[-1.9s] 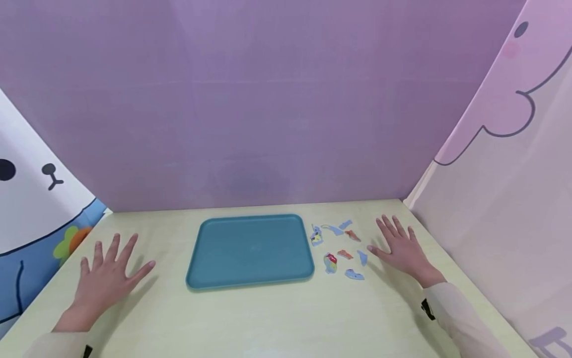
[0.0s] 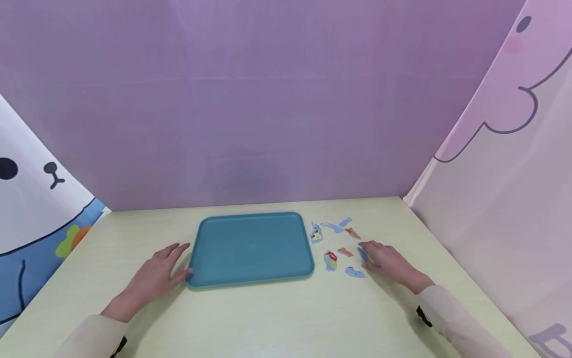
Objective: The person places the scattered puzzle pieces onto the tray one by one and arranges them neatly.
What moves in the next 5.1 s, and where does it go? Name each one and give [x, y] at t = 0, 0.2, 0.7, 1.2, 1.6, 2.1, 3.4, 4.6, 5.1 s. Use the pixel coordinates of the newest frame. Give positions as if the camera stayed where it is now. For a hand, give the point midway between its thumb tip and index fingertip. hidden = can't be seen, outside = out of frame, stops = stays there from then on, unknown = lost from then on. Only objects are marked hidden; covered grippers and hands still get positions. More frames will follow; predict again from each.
small light blue triangular puzzle piece: [363, 255] [363, 255] [363, 255] [363, 255] [363, 254] [363, 253] [318, 245] [267, 243] [252, 237]
right hand: [361, 256] [361, 256] [361, 256] [361, 258] [361, 258] [360, 255] [314, 248] [262, 247] [247, 241]

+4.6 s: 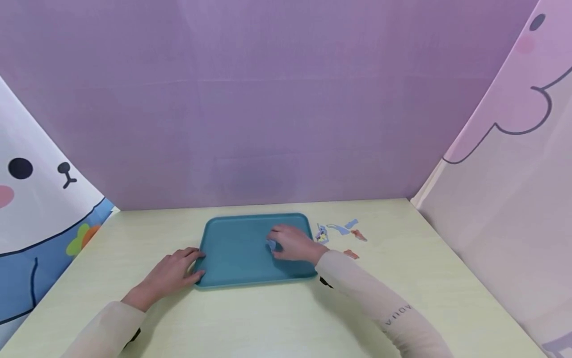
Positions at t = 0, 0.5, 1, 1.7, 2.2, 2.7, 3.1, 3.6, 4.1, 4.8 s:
small light blue triangular puzzle piece: [272, 244] [257, 238] [243, 234] [231, 230] [228, 228] stops
right hand: [267, 248] [252, 242] [237, 238] [225, 232] [222, 231] [220, 233] [220, 233] [222, 229] [228, 232] [243, 239]

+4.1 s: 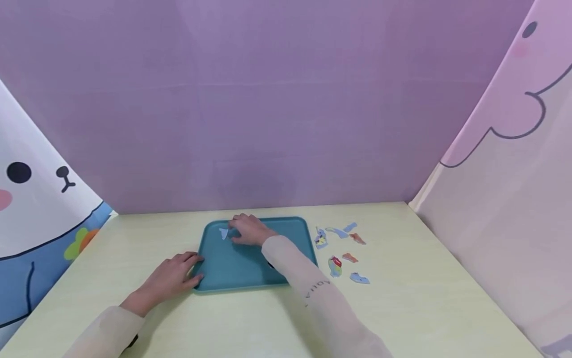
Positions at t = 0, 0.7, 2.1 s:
right hand: [227, 236] [241, 242] [294, 246]

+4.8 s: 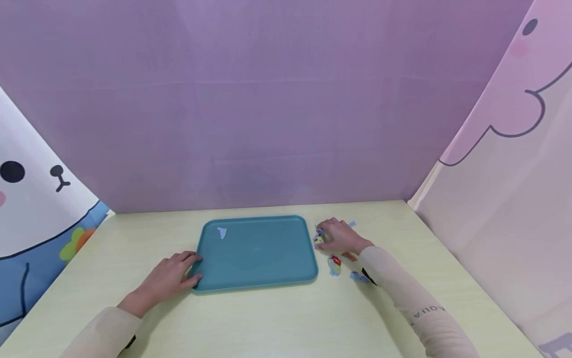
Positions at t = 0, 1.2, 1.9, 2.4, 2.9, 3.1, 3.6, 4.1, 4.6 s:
blue and yellow patterned puzzle piece: hidden [318, 233] [306, 233] [291, 237] [271, 240] [265, 242] [254, 235] [245, 236] [246, 234]

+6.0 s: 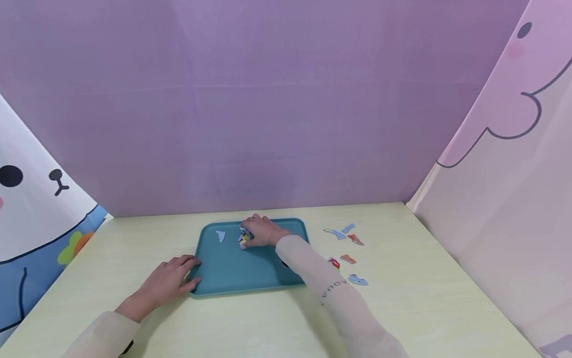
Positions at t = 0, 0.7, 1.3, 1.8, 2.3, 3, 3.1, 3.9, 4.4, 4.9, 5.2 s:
right hand: [238, 238] [253, 242] [273, 251] [295, 254] [317, 260] [328, 271] [329, 271] [329, 270] [329, 270] [328, 268] [326, 262]

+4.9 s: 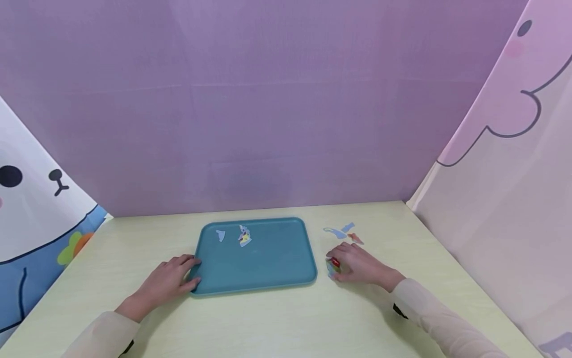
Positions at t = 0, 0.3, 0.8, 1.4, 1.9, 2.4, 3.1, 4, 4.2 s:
red, green and blue puzzle piece: [333, 266] [330, 260] [319, 252] [298, 246] [284, 240] [275, 235] [269, 233] stops
right hand: [328, 268] [326, 261] [313, 253] [292, 247] [279, 240] [270, 235] [262, 234] stops

